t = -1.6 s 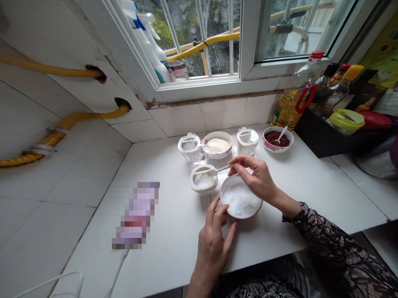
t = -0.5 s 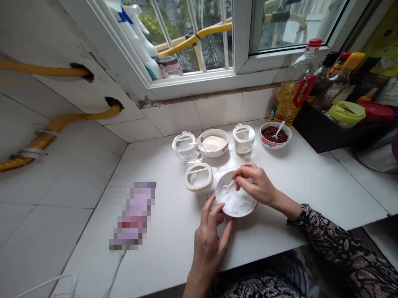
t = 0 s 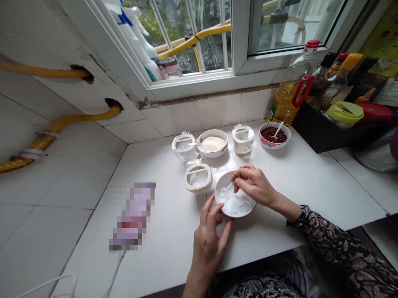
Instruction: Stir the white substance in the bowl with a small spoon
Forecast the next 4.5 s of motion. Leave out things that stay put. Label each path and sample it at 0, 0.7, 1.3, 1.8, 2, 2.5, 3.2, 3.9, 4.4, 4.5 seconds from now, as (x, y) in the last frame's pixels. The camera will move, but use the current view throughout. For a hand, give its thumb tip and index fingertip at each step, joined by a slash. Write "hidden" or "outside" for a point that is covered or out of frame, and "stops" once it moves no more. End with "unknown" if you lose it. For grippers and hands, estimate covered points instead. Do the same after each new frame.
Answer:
small white plastic spoon: (228, 188) (204, 173) (208, 174) (241, 182) (239, 187) (238, 186) (232, 193) (234, 189) (228, 176) (220, 166)
right hand: (237, 179)/(233, 186) (223, 179)/(213, 177) (228, 181)/(211, 180) (250, 169)/(245, 176) (245, 176)/(242, 182) (246, 172)/(242, 180) (241, 177)/(237, 184) (243, 176)/(238, 184) (240, 165)/(236, 167) (234, 162)/(228, 163)

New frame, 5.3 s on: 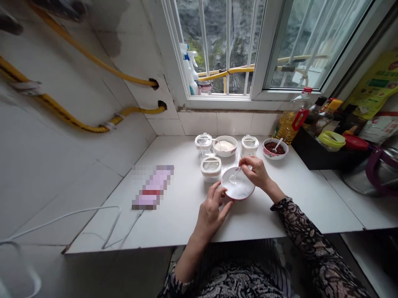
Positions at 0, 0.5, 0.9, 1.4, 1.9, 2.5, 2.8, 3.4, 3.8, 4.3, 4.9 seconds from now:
small white plastic spoon: (236, 174) (235, 176) (232, 181) (234, 176) (228, 162) (230, 168) (237, 177) (236, 176) (232, 170) (222, 164) (235, 176)
right hand: (243, 165)/(239, 169) (243, 167)/(239, 170) (240, 171)/(236, 174) (243, 167)/(239, 169) (240, 159)/(237, 159) (241, 162)/(237, 163) (243, 167)/(241, 171) (243, 166)/(241, 168) (242, 162)/(240, 163) (231, 162)/(229, 164) (243, 166)/(240, 169)

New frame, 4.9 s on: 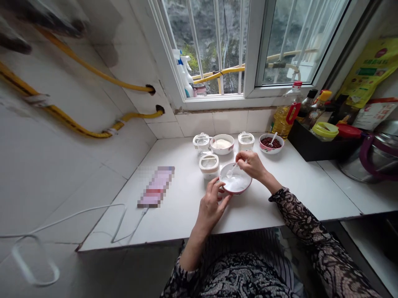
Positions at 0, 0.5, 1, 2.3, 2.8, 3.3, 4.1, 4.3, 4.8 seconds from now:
small white plastic spoon: (232, 171) (230, 173) (229, 175) (217, 162) (230, 173) (231, 171) (218, 159) (218, 160) (232, 172)
right hand: (239, 161)/(237, 164) (236, 164)/(234, 167) (235, 166)/(232, 169) (227, 160)/(224, 163) (236, 164)/(234, 168) (238, 163)/(236, 165) (226, 158)/(224, 160) (228, 159)/(225, 163) (238, 164)/(236, 167)

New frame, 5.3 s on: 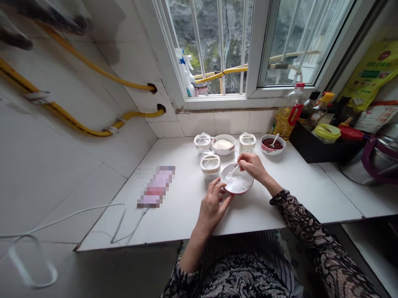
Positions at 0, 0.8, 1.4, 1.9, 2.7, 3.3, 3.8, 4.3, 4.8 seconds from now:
small white plastic spoon: (233, 171) (231, 175) (233, 170) (223, 156) (235, 171) (232, 171) (233, 174) (233, 170) (218, 163)
right hand: (240, 163)/(238, 164) (238, 167)/(235, 168) (242, 162)/(239, 162) (234, 154)/(234, 154) (242, 164)/(240, 166) (240, 165)/(238, 167) (239, 167)/(238, 171) (242, 162)/(240, 164) (227, 164)/(223, 167)

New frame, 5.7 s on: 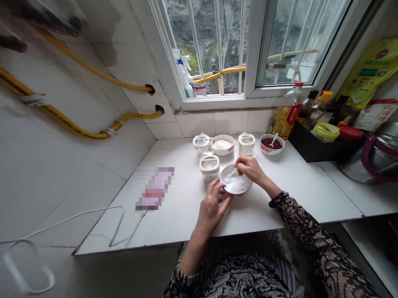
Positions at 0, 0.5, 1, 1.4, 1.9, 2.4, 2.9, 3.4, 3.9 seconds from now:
small white plastic spoon: (232, 173) (232, 174) (232, 171) (224, 160) (224, 162) (230, 176) (232, 172) (231, 170) (222, 159)
right hand: (238, 166)/(236, 169) (239, 166)/(237, 169) (241, 163)/(240, 164) (234, 157)/(234, 157) (235, 160)/(232, 161) (236, 170)/(234, 173) (238, 165)/(237, 167) (240, 163)/(238, 163) (231, 156)/(231, 157)

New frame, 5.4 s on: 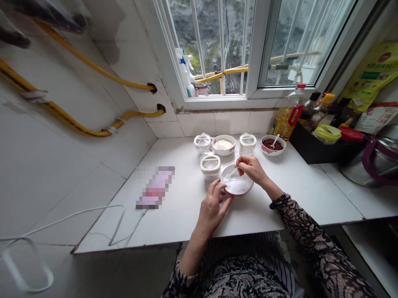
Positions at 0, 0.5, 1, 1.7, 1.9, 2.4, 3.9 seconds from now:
small white plastic spoon: (232, 173) (232, 173) (230, 168) (219, 163) (225, 162) (232, 175) (232, 174)
right hand: (238, 166)/(237, 167) (239, 165)/(238, 166) (239, 163)/(237, 162) (229, 163)/(224, 166) (236, 160)/(233, 162) (238, 170)/(236, 174) (239, 168)/(237, 170)

